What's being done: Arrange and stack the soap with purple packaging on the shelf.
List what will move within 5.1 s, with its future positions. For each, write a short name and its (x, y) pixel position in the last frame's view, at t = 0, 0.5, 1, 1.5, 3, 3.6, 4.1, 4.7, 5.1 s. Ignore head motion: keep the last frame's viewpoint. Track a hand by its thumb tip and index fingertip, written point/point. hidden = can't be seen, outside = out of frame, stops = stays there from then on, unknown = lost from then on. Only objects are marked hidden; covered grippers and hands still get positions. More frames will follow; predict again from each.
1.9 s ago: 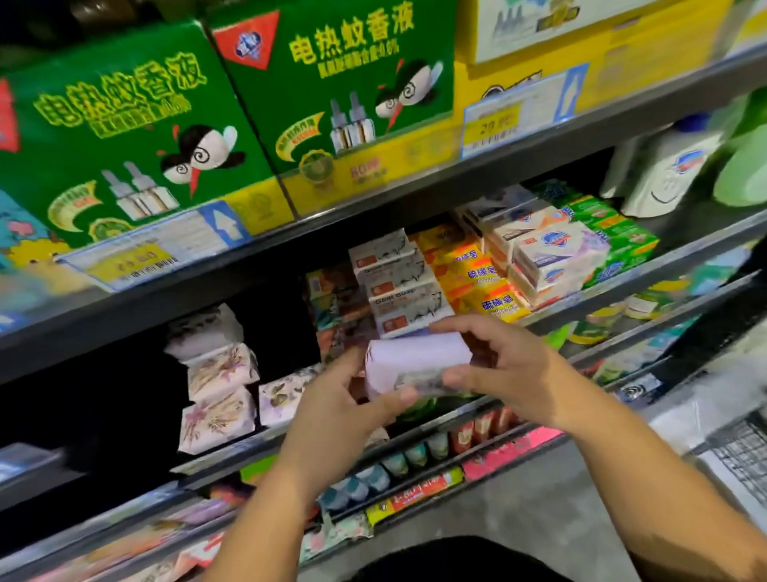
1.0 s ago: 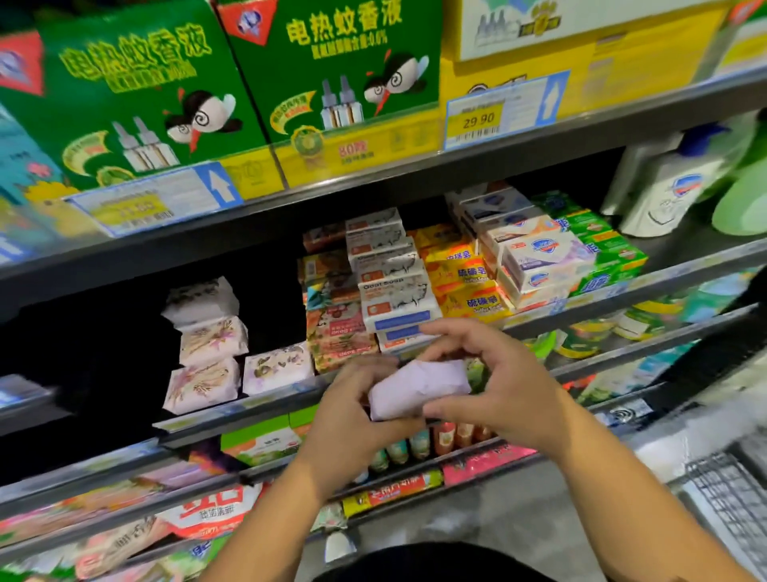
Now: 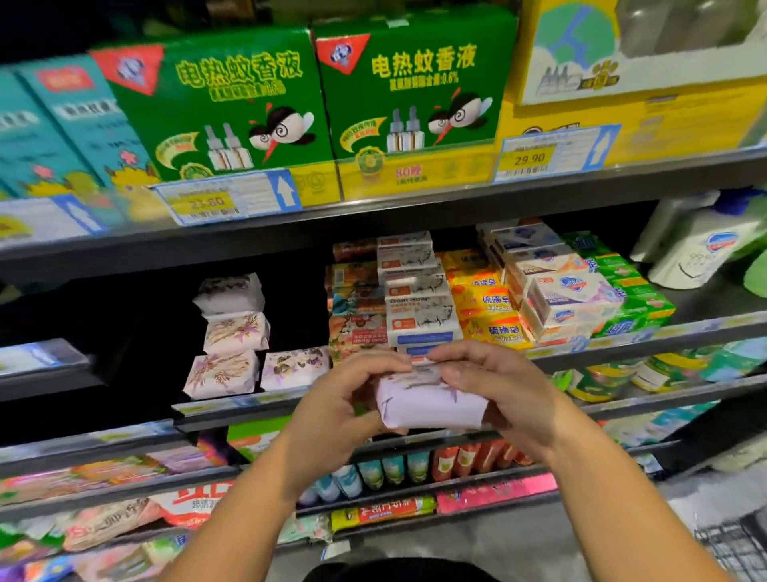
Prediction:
pale purple floral wrapped soap: (431, 398) (335, 378) (232, 351) (235, 324) (225, 324) stops
lavender floral wrapped soap: (295, 367) (295, 367) (295, 367) (280, 370) (292, 366) (317, 405) (352, 409) (311, 393) (253, 391)
left hand: (409, 418)/(417, 358) (350, 406)/(327, 332) (230, 383)/(208, 342) (219, 342)/(230, 306) (277, 395)/(278, 342) (300, 394)/(298, 401) (327, 451)/(322, 374) (289, 398)/(262, 362) (228, 447)/(226, 367)
right hand: (442, 375)/(431, 360) (331, 367)/(329, 344) (290, 350)/(281, 335) (311, 364)/(294, 363) (295, 353)/(302, 344) (344, 378)/(325, 387) (364, 375)/(350, 357) (327, 380)/(322, 367) (279, 350)/(265, 357)

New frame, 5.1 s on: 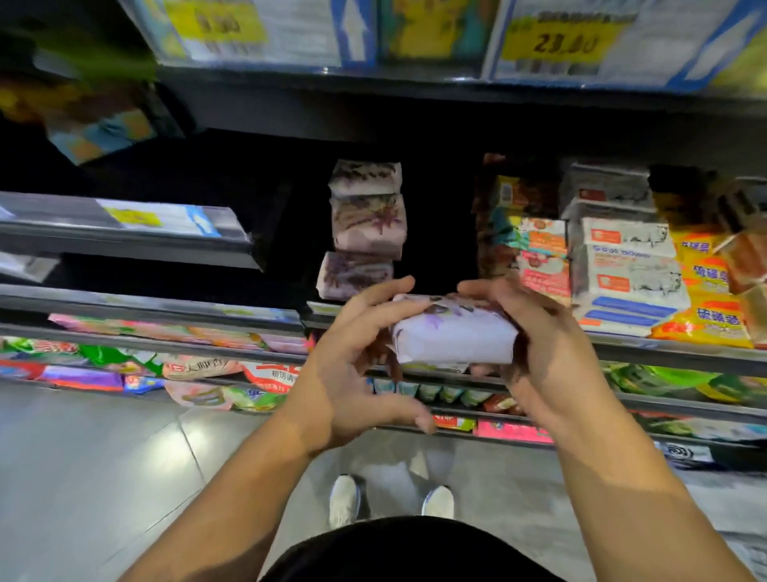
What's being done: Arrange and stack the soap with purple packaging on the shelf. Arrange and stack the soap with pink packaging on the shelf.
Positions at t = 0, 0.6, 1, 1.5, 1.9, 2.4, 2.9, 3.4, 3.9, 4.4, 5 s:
pale purple floral wrapped soap: (368, 222) (368, 222) (368, 222) (368, 222) (368, 222) (368, 222) (368, 222) (368, 222) (368, 222) (376, 232) (446, 230)
lavender floral wrapped soap: (453, 331) (373, 301) (337, 293) (384, 281) (372, 278) (392, 294) (438, 276) (426, 281) (432, 294) stops
left hand: (437, 397)/(425, 294) (333, 325)/(337, 273) (318, 308)/(293, 233) (381, 325)/(350, 249) (341, 270)/(347, 263) (366, 302)/(373, 256) (367, 274)/(372, 281) (350, 295)/(356, 269) (348, 290)/(354, 263) (319, 224)/(331, 217) (389, 213)/(365, 167)
right hand: (493, 289)/(461, 289) (375, 337)/(381, 287) (328, 347)/(342, 269) (368, 296)/(384, 214) (374, 268)/(379, 241) (398, 323)/(399, 262) (424, 303)/(446, 229) (415, 274)/(425, 259) (391, 237)/(399, 198) (380, 267)/(385, 232) (447, 258)/(448, 199)

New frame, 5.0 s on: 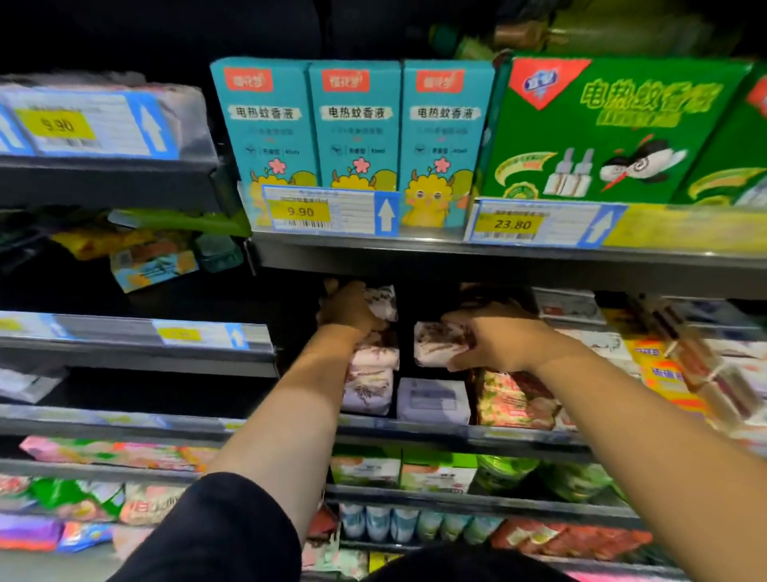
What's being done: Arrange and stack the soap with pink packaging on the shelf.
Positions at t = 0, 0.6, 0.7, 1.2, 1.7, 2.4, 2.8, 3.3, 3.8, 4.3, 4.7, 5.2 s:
pale purple floral wrapped soap: (441, 343) (436, 363) (434, 363) (429, 365) (432, 364) (432, 364) (432, 364) (432, 364) hidden hidden hidden hidden
pale pinkish-purple floral wrapped soap: (367, 391) (367, 391) (367, 391) (367, 391) (367, 391) (367, 391) (367, 391) (367, 391) (367, 391) (380, 390) (372, 392) (363, 371)
pale pinkish-purple floral wrapped soap: (375, 354) (375, 354) (375, 354) (375, 354) (376, 354) (373, 346) (378, 341) (381, 333) (432, 359) (438, 356) stops
purple wrapped soap with dark flowers: (374, 302) (429, 304) (436, 312) (440, 336) (429, 328) (429, 328) (429, 328) (429, 328) (429, 328) hidden hidden hidden
purple wrapped soap with dark flowers: hidden (356, 315) (356, 315) (356, 315) (356, 315) (382, 310) (383, 305) (434, 297) (438, 315) stops
left hand: (390, 330)/(367, 292) (429, 311)/(426, 291) (427, 319)/(428, 306) (431, 331)/(442, 321) (381, 359)/(371, 341) (380, 361)/(360, 321) (389, 356)/(374, 326) (382, 345)/(374, 315) (442, 372)/(415, 306) (386, 376)/(375, 351) (382, 405)/(380, 349) (365, 382)/(360, 333)
right hand: (445, 367)/(440, 317) (437, 365)/(435, 343) (436, 364)/(434, 346) (439, 375)/(442, 347) (404, 336)/(409, 325) (394, 321)/(391, 303) (394, 320)/(388, 297) (439, 312)/(438, 285) (442, 306)/(441, 309) (438, 346)/(435, 320) (446, 360)/(433, 333) (514, 350)/(484, 334)

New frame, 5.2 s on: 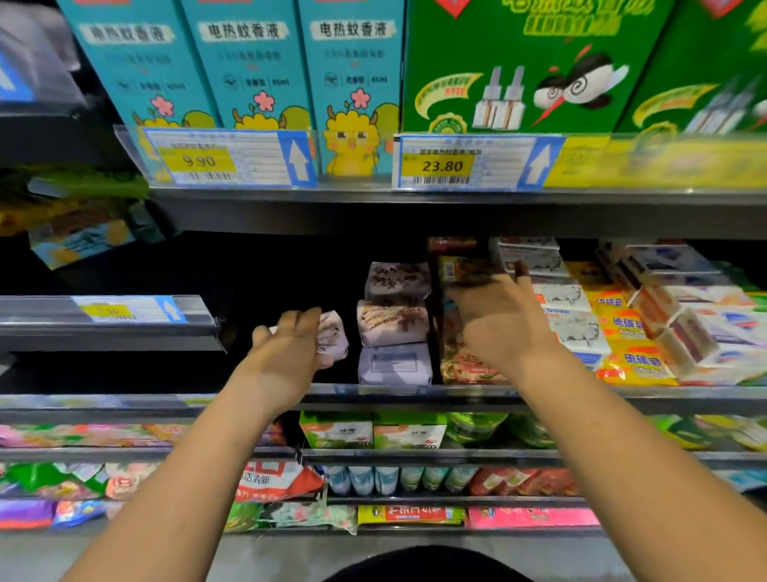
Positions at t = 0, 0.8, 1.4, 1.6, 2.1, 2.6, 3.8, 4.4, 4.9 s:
pale pinkish-purple floral wrapped soap: (318, 337) (411, 358) (405, 355) (406, 353) (399, 356) (394, 351) stops
pink soap box: (474, 338) (474, 338) (474, 338) (474, 338) (469, 337) (478, 310) (354, 407) (418, 369) (488, 336)
left hand: (322, 349)/(316, 299) (425, 368)/(402, 320) (414, 362)/(400, 300) (417, 360)/(401, 299) (409, 384)/(402, 319) (415, 364)/(402, 298) (340, 418)/(353, 375) (407, 400)/(415, 332) (482, 358)/(462, 330)
right hand: (471, 307)/(442, 293) (494, 362)/(478, 316) (493, 367)/(482, 314) (490, 372)/(487, 318) (484, 365)/(475, 310) (484, 341)/(477, 276) (371, 434)/(389, 398) (456, 379)/(443, 341) (507, 350)/(511, 325)

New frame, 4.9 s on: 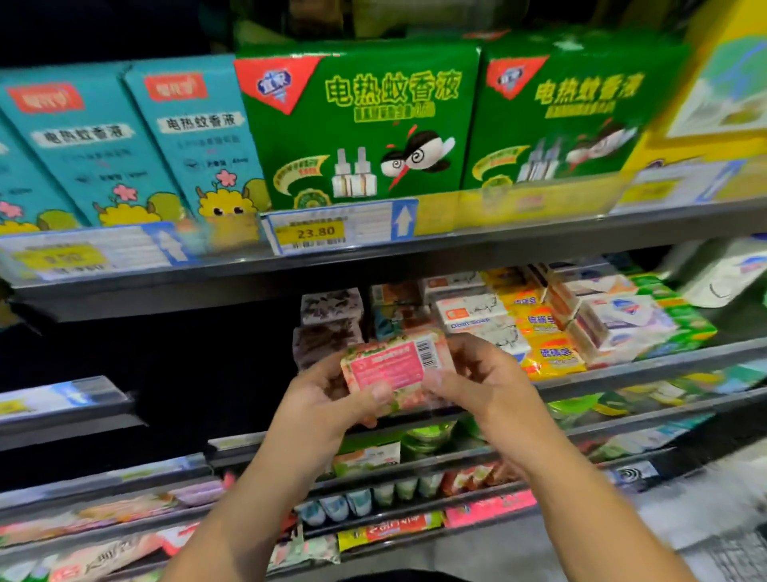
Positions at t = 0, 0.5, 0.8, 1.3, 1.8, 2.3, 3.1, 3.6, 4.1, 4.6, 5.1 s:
pink soap box: (398, 370) (397, 371) (398, 392) (396, 381) (409, 393) (408, 370) (251, 392) (273, 406) (248, 411) stops
left hand: (398, 389)/(380, 362) (386, 371)/(362, 320) (407, 397)/(378, 341) (406, 416)/(380, 338) (389, 350)/(390, 369) (388, 403)/(381, 341) (251, 416)/(231, 374) (270, 408)/(279, 409) (324, 364)/(305, 349) (329, 363)/(301, 339) (331, 361)/(301, 337)
right hand: (414, 381)/(420, 354) (399, 412)/(410, 340) (390, 445)/(401, 373) (386, 419)/(395, 332) (424, 359)/(423, 376) (437, 335)/(404, 341) (323, 374)/(317, 335) (330, 369)/(317, 341) (395, 331)/(390, 299) (432, 317)/(422, 314) (414, 350)/(419, 322)

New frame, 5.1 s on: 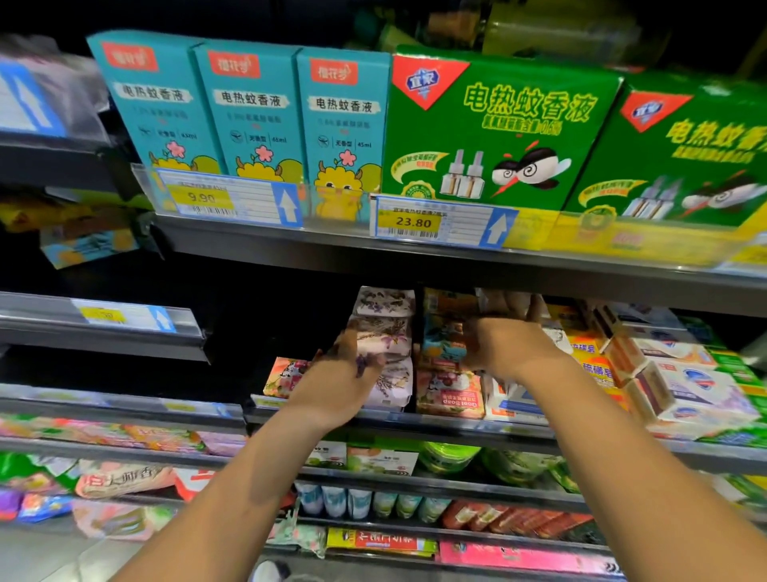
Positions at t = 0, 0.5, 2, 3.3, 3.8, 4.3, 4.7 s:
blue and orange soap box: (451, 341) (448, 346) (429, 402) (138, 447) (137, 455) (205, 419) (239, 450)
left hand: (377, 354)/(353, 324) (376, 359)/(365, 327) (405, 410)/(400, 374) (195, 474)/(219, 415) (219, 476)/(206, 389) (260, 450)/(257, 396) (256, 411)/(262, 428)
right hand: (457, 366)/(467, 340) (450, 367)/(450, 314) (454, 385)/(440, 377) (216, 486)/(239, 421) (222, 504)/(237, 455) (243, 434)/(262, 386) (301, 408)/(301, 441)

